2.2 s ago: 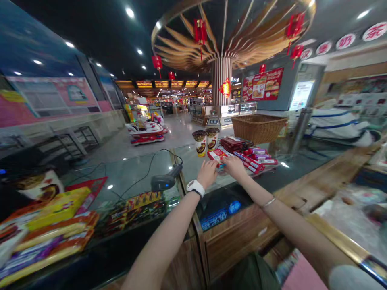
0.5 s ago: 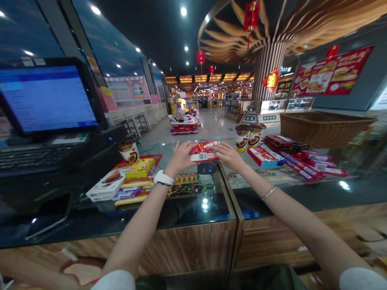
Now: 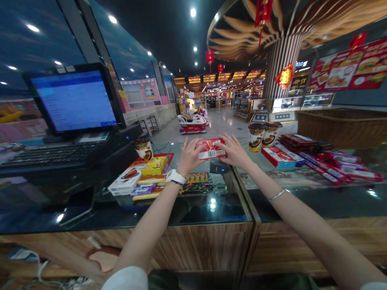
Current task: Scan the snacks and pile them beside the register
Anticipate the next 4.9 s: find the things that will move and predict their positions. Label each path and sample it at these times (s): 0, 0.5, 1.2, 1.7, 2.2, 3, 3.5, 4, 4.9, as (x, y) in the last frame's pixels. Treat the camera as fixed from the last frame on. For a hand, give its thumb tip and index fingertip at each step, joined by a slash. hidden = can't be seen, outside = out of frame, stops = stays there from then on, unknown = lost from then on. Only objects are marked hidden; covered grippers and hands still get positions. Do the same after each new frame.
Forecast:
red snack box: (211, 148) (214, 150) (206, 148) (205, 146) (204, 148) (203, 148) (206, 147) (210, 149) (214, 149)
gray handheld barcode scanner: (220, 168) (220, 168) (221, 166) (220, 165) (227, 156) (226, 156) (231, 162) (233, 163) (233, 166)
right hand: (220, 157)/(214, 144) (223, 158)/(217, 149) (231, 166)/(219, 160) (228, 167)/(219, 161) (233, 161)/(227, 154) (232, 161)/(226, 152) (237, 164)/(230, 159) (238, 164)/(231, 161) (228, 159)/(223, 141)

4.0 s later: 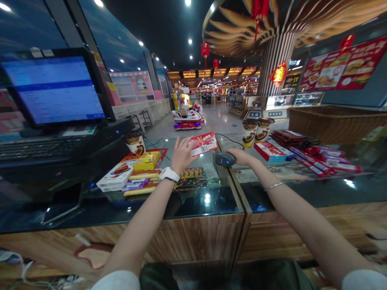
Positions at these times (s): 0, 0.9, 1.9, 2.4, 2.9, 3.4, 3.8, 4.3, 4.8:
red snack box: (204, 144) (208, 144) (186, 155) (176, 160) (178, 165) (174, 164) (171, 165) (171, 166) (169, 161)
left hand: (198, 154)/(198, 143) (202, 155)/(203, 143) (170, 162)/(172, 156) (157, 163)/(158, 158) (157, 167)/(158, 159) (157, 168)/(159, 159) (158, 168)/(159, 158) (158, 167)/(159, 158) (186, 167)/(188, 156)
right hand: (231, 160)/(225, 156) (221, 154)/(216, 136) (191, 163)/(193, 151) (179, 166)/(183, 157) (182, 171)/(184, 165) (176, 173)/(173, 170) (180, 175)/(170, 172) (181, 175)/(167, 169) (197, 168)/(189, 156)

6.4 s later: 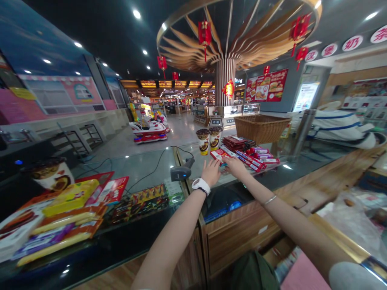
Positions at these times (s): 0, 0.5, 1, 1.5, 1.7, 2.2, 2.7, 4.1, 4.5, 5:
red snack box: (220, 155) (219, 157) (205, 163) (164, 173) (160, 176) (162, 175) (166, 173) (152, 165) (148, 163) (148, 165)
left hand: (219, 172)/(221, 161) (218, 173)/(220, 158) (200, 175)/(202, 160) (163, 185)/(161, 168) (160, 188)/(157, 173) (161, 186)/(159, 171) (159, 185)/(163, 170) (151, 178)/(149, 168) stops
right hand: (227, 167)/(221, 162) (225, 163)/(219, 159) (214, 171)/(208, 169) (178, 176)/(175, 177) (174, 179)/(172, 180) (175, 185)/(170, 172) (179, 180)/(173, 167) (192, 175)/(183, 169) (189, 175)/(182, 168) (187, 178)/(180, 169)

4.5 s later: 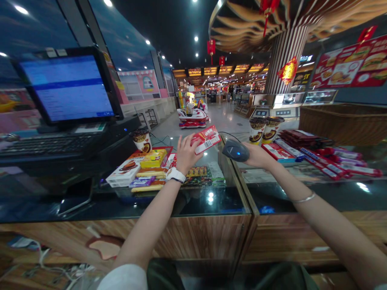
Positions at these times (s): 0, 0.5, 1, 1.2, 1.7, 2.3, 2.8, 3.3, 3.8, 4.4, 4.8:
red snack box: (206, 139) (205, 141) (206, 141) (206, 140) (208, 141) (210, 143) (215, 146) (222, 150) (225, 154) (213, 157) (182, 159)
gray handheld barcode scanner: (236, 151) (234, 152) (234, 152) (234, 152) (234, 153) (235, 159) (234, 159) (237, 162) stops
left hand: (202, 152)/(201, 142) (202, 152)/(201, 144) (201, 153)/(202, 144) (201, 153)/(201, 144) (203, 154)/(203, 144) (205, 155)/(205, 145) (209, 157)/(210, 147) (215, 162)/(216, 150) (215, 165)/(220, 150) (210, 163)/(216, 162) (182, 173)/(188, 167)
right hand: (239, 158)/(233, 150) (238, 161)/(231, 151) (237, 161)/(232, 153) (237, 161)/(233, 152) (239, 160)/(232, 152) (240, 166)/(234, 158) (245, 155)/(232, 148) (231, 161)/(227, 141) (238, 151)/(231, 148) (221, 163)/(216, 159) (197, 169)/(187, 168)

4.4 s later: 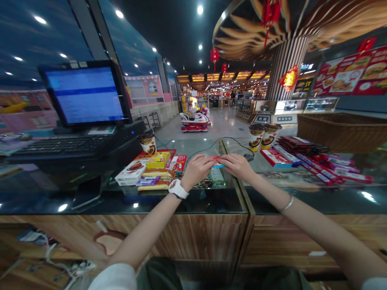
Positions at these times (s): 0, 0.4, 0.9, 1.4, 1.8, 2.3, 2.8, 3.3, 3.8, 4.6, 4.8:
red snack box: (177, 164) (177, 164) (177, 164) (177, 164) (177, 164) (178, 167) (182, 167) (196, 169) (194, 157) (163, 163) (140, 167)
red snack box: (214, 160) (180, 162) (116, 176) (113, 178) (113, 175) (119, 176) stops
left hand: (211, 165)/(216, 165) (185, 173)/(191, 169) (133, 181)/(142, 175) (129, 187)/(130, 180) (127, 184)/(135, 178) (158, 175)/(161, 167) (184, 174)/(185, 167) (199, 180)/(197, 170) (193, 173)/(193, 162) (163, 174)/(170, 169) (139, 178)/(148, 174)
right hand: (221, 165)/(217, 162) (198, 170)/(190, 169) (150, 179)/(140, 177) (137, 186)/(131, 182) (146, 179)/(140, 176) (179, 177)/(175, 167) (185, 180)/(180, 171) (200, 181)/(197, 170) (199, 172)/(195, 156) (175, 173)/(167, 167) (153, 180)/(147, 172)

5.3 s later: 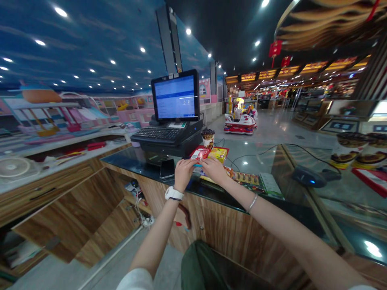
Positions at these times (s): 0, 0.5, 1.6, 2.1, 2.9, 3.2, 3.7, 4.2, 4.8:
left hand: (194, 166)/(199, 162) (195, 162)/(201, 157) (211, 162)/(207, 152) (205, 161)/(207, 152) (214, 158)/(215, 148) (245, 165)/(245, 153) (307, 182)/(308, 166) (380, 197)/(382, 182) (385, 191)/outside
right hand: (202, 167)/(197, 163) (215, 168)/(213, 161) (232, 178)/(232, 158) (229, 173)/(228, 157) (221, 170)/(219, 154) (253, 172)/(244, 158) (313, 182)/(304, 162) outside/(376, 168) outside/(386, 173)

